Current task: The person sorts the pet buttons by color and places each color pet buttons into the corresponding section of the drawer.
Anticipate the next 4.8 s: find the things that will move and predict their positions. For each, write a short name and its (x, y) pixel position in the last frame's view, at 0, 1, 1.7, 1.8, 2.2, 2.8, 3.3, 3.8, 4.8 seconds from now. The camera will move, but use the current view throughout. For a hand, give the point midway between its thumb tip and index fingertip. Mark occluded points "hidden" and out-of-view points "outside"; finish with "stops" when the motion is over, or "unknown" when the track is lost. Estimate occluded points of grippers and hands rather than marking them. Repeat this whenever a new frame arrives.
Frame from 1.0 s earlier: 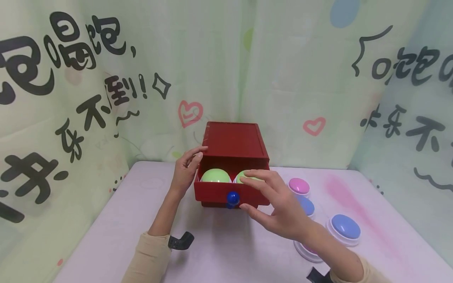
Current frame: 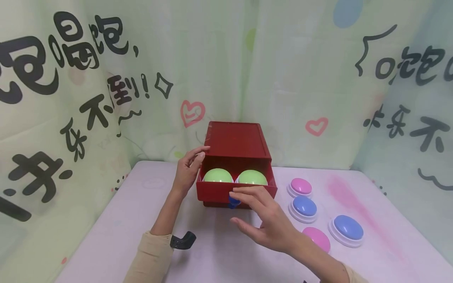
red drawer with blue knob: (235, 189) (236, 180) (236, 169) stops
right hand: (236, 207) (236, 192) (237, 177) (237, 176) (237, 173) (235, 179) (238, 185) (238, 191) (235, 191)

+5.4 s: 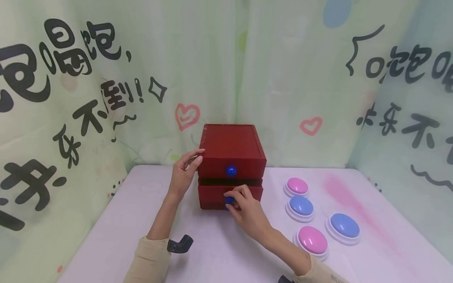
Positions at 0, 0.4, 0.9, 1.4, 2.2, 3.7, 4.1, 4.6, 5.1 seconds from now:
red drawer with blue knob: (230, 193) (231, 196) (231, 200) (231, 203) stops
right hand: (232, 201) (231, 208) (231, 216) (232, 220) (235, 222) (273, 186) (272, 190) (271, 200) (285, 199)

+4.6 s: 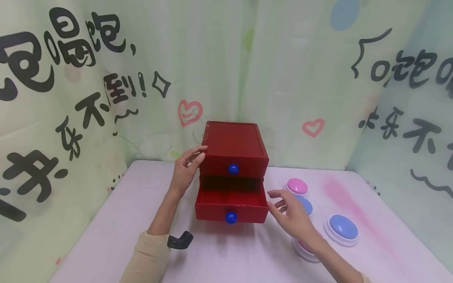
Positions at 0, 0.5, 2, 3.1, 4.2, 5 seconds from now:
blue pet button: (304, 207) (304, 207) (300, 207) (299, 207) (297, 206) (293, 196)
right hand: (272, 199) (286, 199) (301, 203) (299, 202) (297, 200) (293, 191)

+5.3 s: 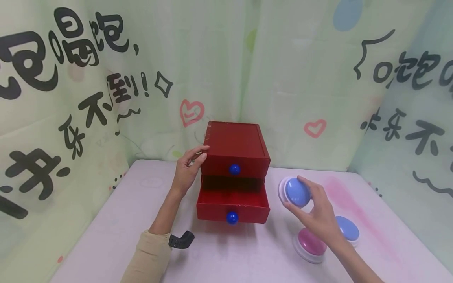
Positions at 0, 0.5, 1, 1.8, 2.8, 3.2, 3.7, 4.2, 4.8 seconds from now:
blue pet button: (295, 193) (291, 192) (283, 193) (261, 194) (233, 192) (223, 191) (218, 186) (218, 190) (217, 199)
right hand: (296, 190) (292, 189) (285, 191) (264, 194) (237, 193) (226, 191) (222, 187) (222, 188) (229, 192)

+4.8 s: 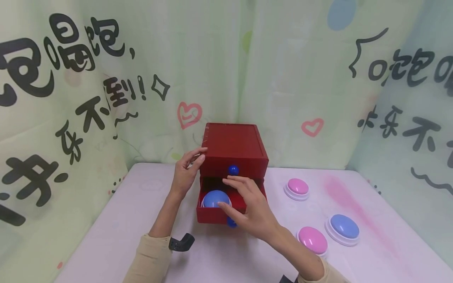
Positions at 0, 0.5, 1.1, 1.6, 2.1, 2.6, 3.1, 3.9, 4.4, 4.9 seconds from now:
right hand: (227, 193) (239, 196) (257, 195) (268, 195) (275, 196) (288, 199) (298, 203) (316, 204) (329, 203) (334, 209)

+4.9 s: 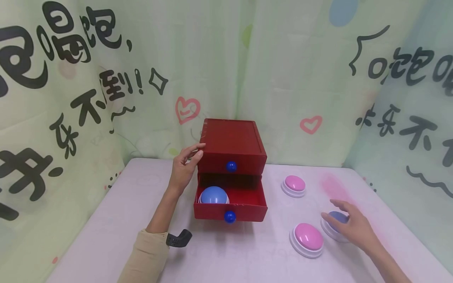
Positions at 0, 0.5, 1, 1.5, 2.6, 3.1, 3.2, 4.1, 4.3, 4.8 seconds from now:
blue pet button: (336, 223) (336, 223) (334, 225) (334, 225) (322, 216) (312, 210) (309, 209) (293, 206) (294, 204) (285, 201)
right hand: (330, 207) (332, 211) (328, 218) (330, 216) (315, 204) (309, 199) (307, 199) (294, 197) (294, 196) (284, 192)

